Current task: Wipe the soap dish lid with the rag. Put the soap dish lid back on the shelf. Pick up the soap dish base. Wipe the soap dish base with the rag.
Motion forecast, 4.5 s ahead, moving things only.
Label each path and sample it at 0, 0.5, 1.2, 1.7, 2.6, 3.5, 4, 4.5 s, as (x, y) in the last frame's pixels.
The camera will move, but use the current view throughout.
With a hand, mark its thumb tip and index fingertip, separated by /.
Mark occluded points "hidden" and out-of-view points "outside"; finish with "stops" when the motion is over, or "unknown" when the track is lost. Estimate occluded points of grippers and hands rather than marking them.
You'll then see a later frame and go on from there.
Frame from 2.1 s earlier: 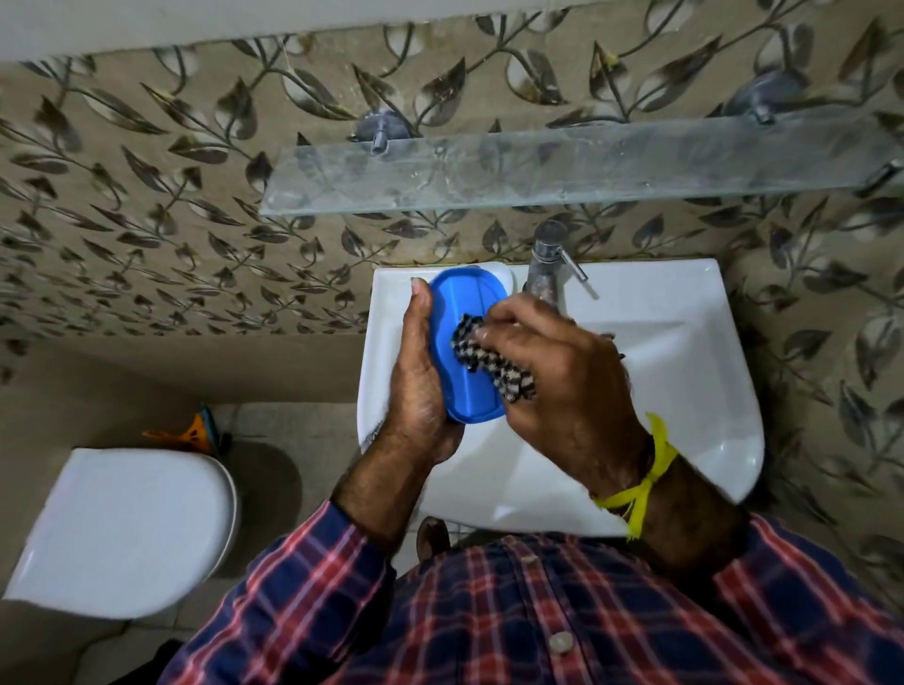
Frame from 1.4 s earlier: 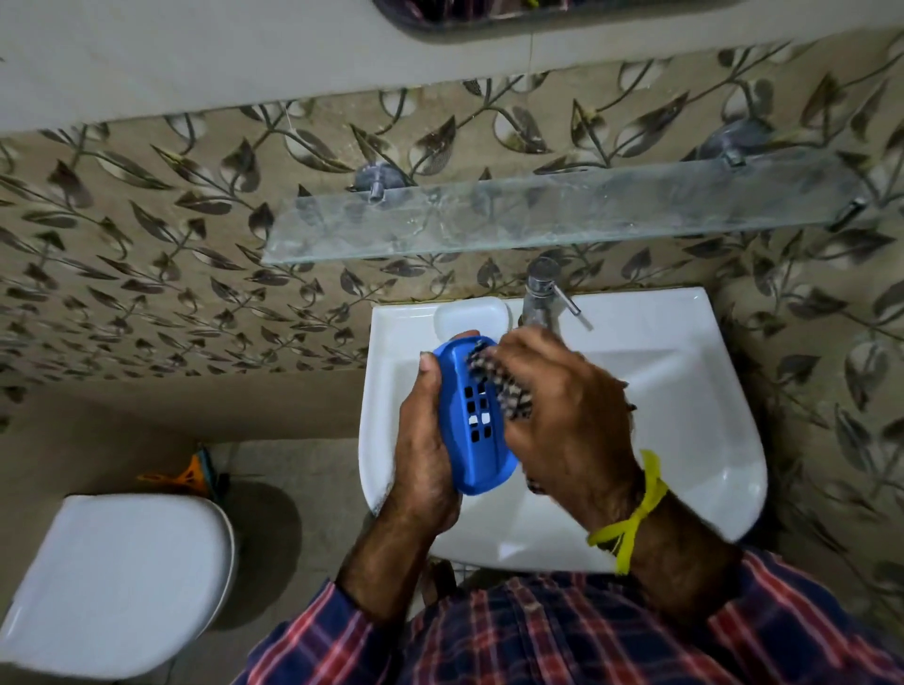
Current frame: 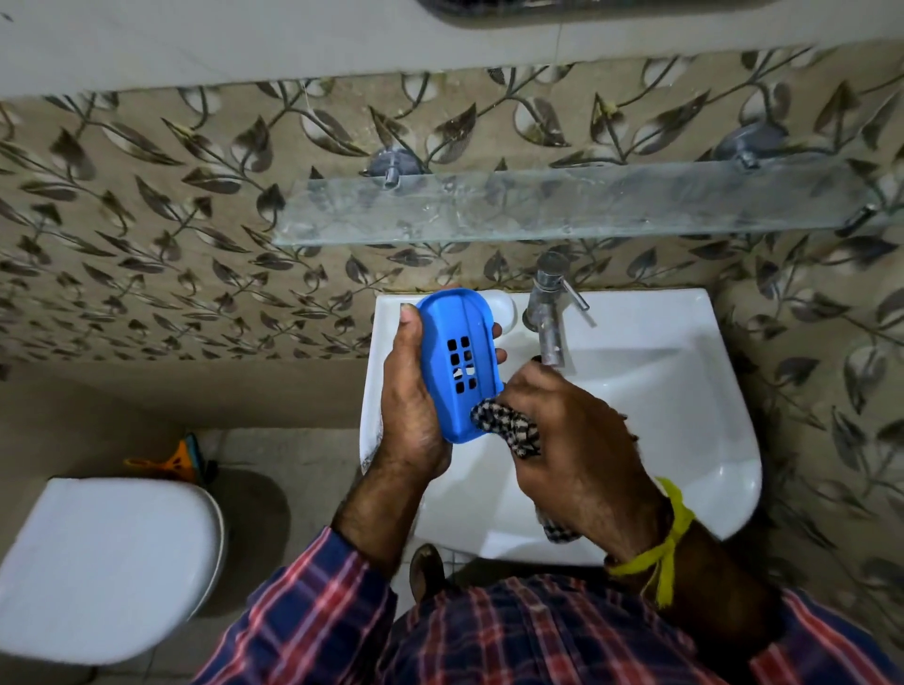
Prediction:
blue slotted soap dish tray: (460, 364) (500, 389) (454, 390) (516, 322) (537, 192) (524, 194) stops
white soap dish half with sticker: (496, 308) (496, 308) (496, 308) (496, 308) (496, 308) (496, 308) (482, 328) (503, 339)
black and white checkered rag: (517, 434) (551, 350) (563, 421) (568, 390) (586, 360) (582, 394) (577, 397) (590, 415)
left hand: (411, 310)/(479, 321) (479, 328)/(506, 317) (432, 350)/(464, 351) (547, 344)/(508, 282) (556, 213)/(545, 92) (467, 351)/(457, 319) (478, 366)/(453, 356) (479, 382)/(532, 345)
right hand: (514, 438)/(485, 413) (535, 329)/(546, 319) (533, 381)/(545, 362) (555, 351)/(565, 341) (578, 323)/(588, 319) (570, 359)/(580, 352) (567, 363)/(576, 353) (570, 382)/(585, 373)

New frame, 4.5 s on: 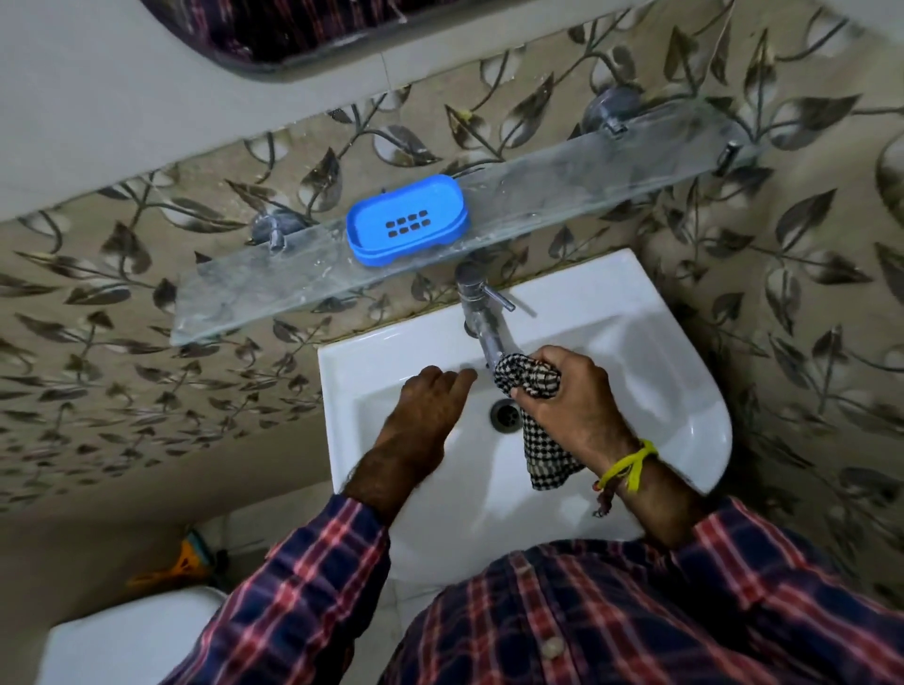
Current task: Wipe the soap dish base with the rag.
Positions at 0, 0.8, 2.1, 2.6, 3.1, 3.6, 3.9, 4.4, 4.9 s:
white soap dish half with sticker: (431, 381) (459, 407) (454, 383) (449, 381) (423, 391) (440, 408) (443, 416) (434, 419) (434, 401)
black and white checkered rag: (541, 417) (495, 405) (495, 431) (504, 452) (495, 448) (498, 437) (504, 446) (494, 477) (490, 476)
left hand: (431, 412)/(472, 360) (435, 357)/(466, 340) (399, 344)/(468, 338) (400, 337)/(462, 335) (362, 343)/(426, 336) (440, 413)/(410, 351) (436, 408)/(412, 345) (398, 384)/(426, 349) (375, 351)/(433, 349)
right hand: (512, 390)/(525, 376) (450, 370)/(457, 348) (447, 411)/(444, 385) (449, 433)/(449, 417) (442, 426)/(447, 405) (441, 393)/(446, 382) (444, 395)/(449, 392) (429, 431)/(444, 435) (432, 471)/(446, 459)

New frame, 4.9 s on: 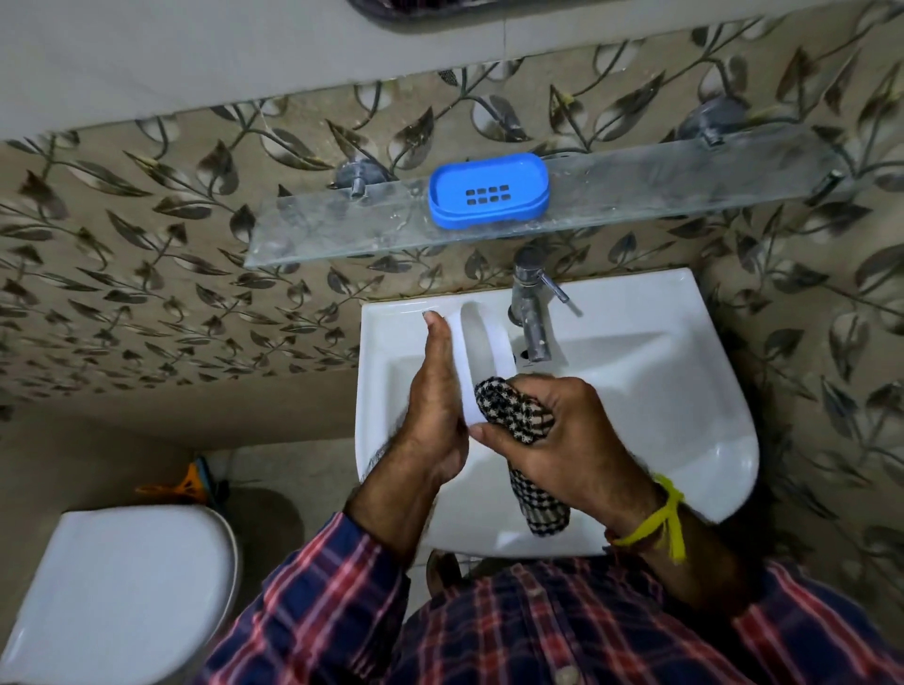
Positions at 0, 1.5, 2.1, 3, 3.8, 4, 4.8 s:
white soap dish half with sticker: (483, 366) (490, 406) (491, 419) (487, 415) (486, 387) (480, 379) (476, 374)
black and white checkered rag: (525, 445) (551, 410) (498, 401) (485, 422) (502, 434) (494, 434) (494, 378)
left hand: (438, 307)/(486, 320) (426, 340)/(501, 348) (438, 360)/(516, 363) (441, 350)/(519, 370) (443, 328)/(506, 347) (433, 321)/(501, 337) (425, 317)/(506, 322)
right hand: (471, 429)/(487, 420) (512, 370)/(529, 365) (491, 411)/(474, 379) (484, 434)/(465, 423) (513, 434)/(484, 428) (508, 436)/(489, 428) (485, 386)/(480, 371)

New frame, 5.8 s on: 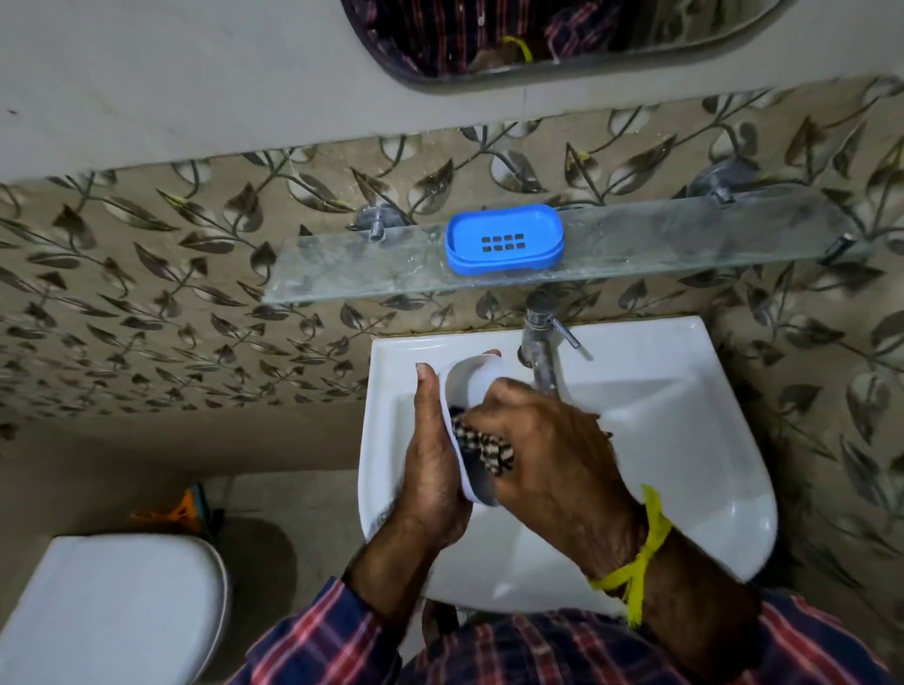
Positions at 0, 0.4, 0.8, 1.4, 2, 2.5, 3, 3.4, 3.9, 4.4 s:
white soap dish half with sticker: (477, 427) (484, 421) (468, 419) (458, 441) (447, 454) (438, 466) (440, 456) (435, 451) (418, 446) (396, 453)
black and white checkered rag: (486, 448) (501, 434) (559, 407) (503, 439) (496, 455) (498, 473) (482, 436) (473, 459) (475, 459) (451, 471)
left hand: (435, 362)/(503, 363) (433, 382)/(504, 381) (484, 393)/(470, 359) (450, 435)/(459, 403) (436, 455)/(450, 422) (417, 466)/(439, 433) (434, 435)/(442, 417) (426, 443)/(435, 417) (406, 444)/(408, 412) (381, 450)/(382, 424)
right hand: (465, 454)/(453, 441) (498, 455)/(480, 426) (560, 399)/(540, 374) (512, 433)/(477, 401) (504, 461)/(456, 417) (471, 461)/(456, 423) (472, 429)/(459, 394) (470, 451)/(440, 417) (463, 452)/(445, 419) (444, 459)/(424, 426)

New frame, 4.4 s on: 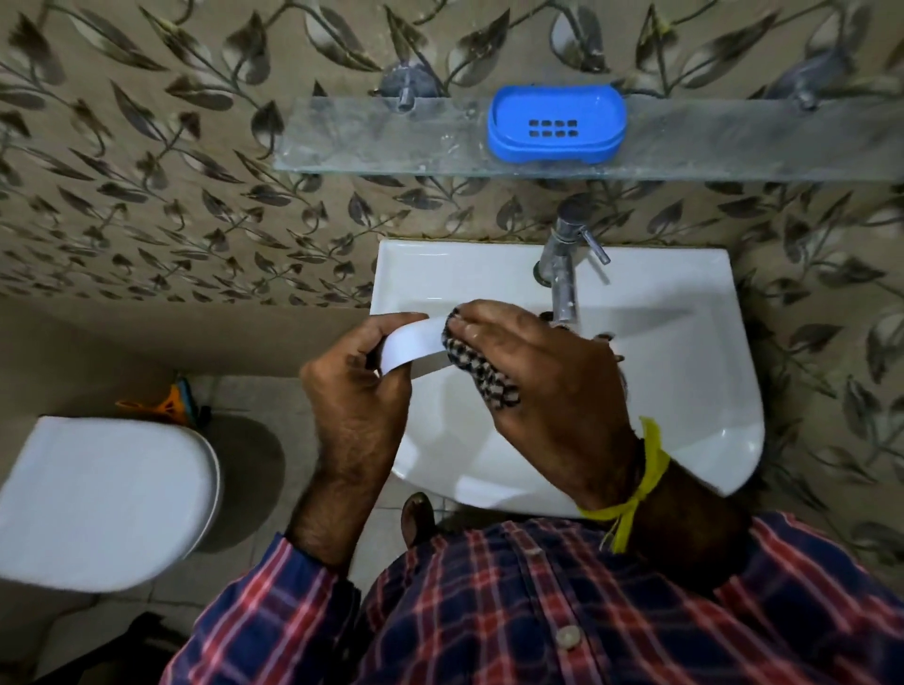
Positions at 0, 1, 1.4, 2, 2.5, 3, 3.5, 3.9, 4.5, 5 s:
white soap dish half with sticker: (420, 347) (459, 353) (436, 357) (450, 346) (450, 334) (458, 327) (473, 324) (487, 309) (524, 307) (529, 254)
black and white checkered rag: (482, 367) (501, 362) (488, 372) (497, 370) (511, 350) (506, 371) (534, 340) (550, 323) (571, 309) (555, 321)
left hand: (404, 343)/(408, 316) (440, 363)/(454, 341) (413, 367)/(435, 339) (449, 351)/(460, 327) (449, 321)/(447, 319) (460, 326)/(483, 306) (473, 303)/(478, 281) (484, 274)/(454, 262) (467, 307)/(460, 264) (499, 236)/(519, 252)
right hand: (475, 355)/(457, 319) (512, 359)/(485, 318) (506, 372)/(475, 325) (511, 360)/(478, 316) (498, 342)/(494, 291) (518, 347)/(491, 309) (523, 327)/(521, 270) (537, 299)/(542, 261) (576, 310)/(580, 264) (563, 302)/(571, 265)

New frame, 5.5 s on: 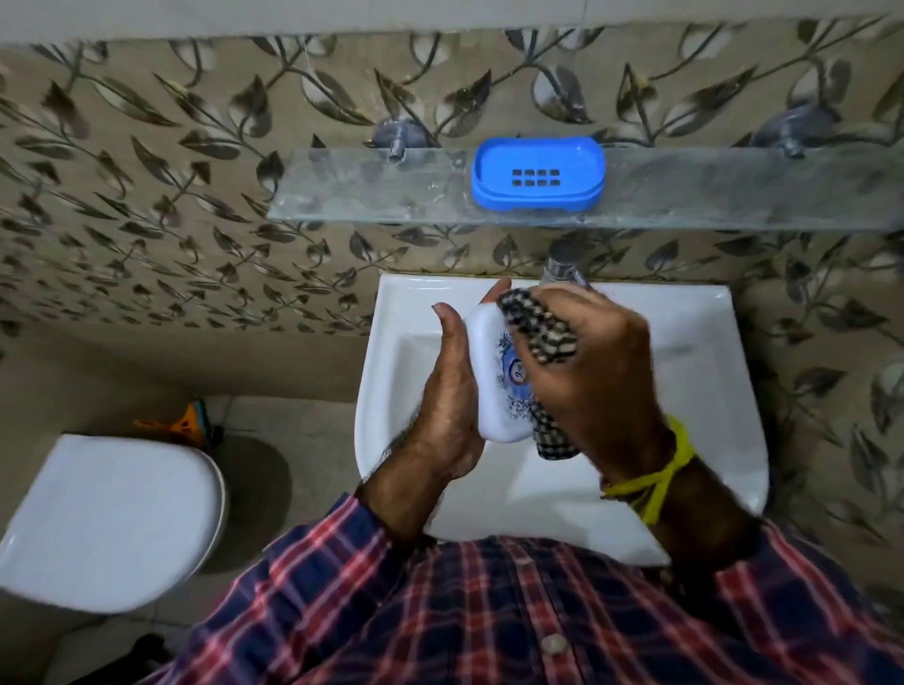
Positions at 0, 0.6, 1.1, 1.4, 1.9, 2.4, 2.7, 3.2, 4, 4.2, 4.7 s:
white soap dish half with sticker: (504, 371) (491, 375) (472, 363) (463, 360) (455, 346) (465, 353) (462, 350) (479, 368) (471, 336) (467, 332) (467, 352)
black and white checkered rag: (542, 343) (514, 354) (486, 401) (485, 425) (482, 454) (485, 409) (483, 393) (507, 341) (529, 417) (543, 410) (523, 398)
left hand: (437, 305)/(493, 299) (426, 312)/(480, 297) (414, 292)/(472, 278) (405, 292)/(464, 277) (389, 291)/(481, 310) (399, 296)/(491, 310) (412, 279)/(485, 295) (465, 306)/(491, 314) (445, 285)/(477, 291) (436, 282)/(472, 281) (457, 298)/(472, 287)
right hand: (529, 322)/(524, 309) (507, 355)/(492, 315) (478, 396)/(451, 360) (479, 422)/(453, 383) (470, 439)/(451, 407) (483, 398)/(460, 368) (483, 379)/(462, 347) (508, 334)/(488, 298) (515, 393)/(502, 359) (534, 393)/(526, 355) (514, 378)/(506, 340)

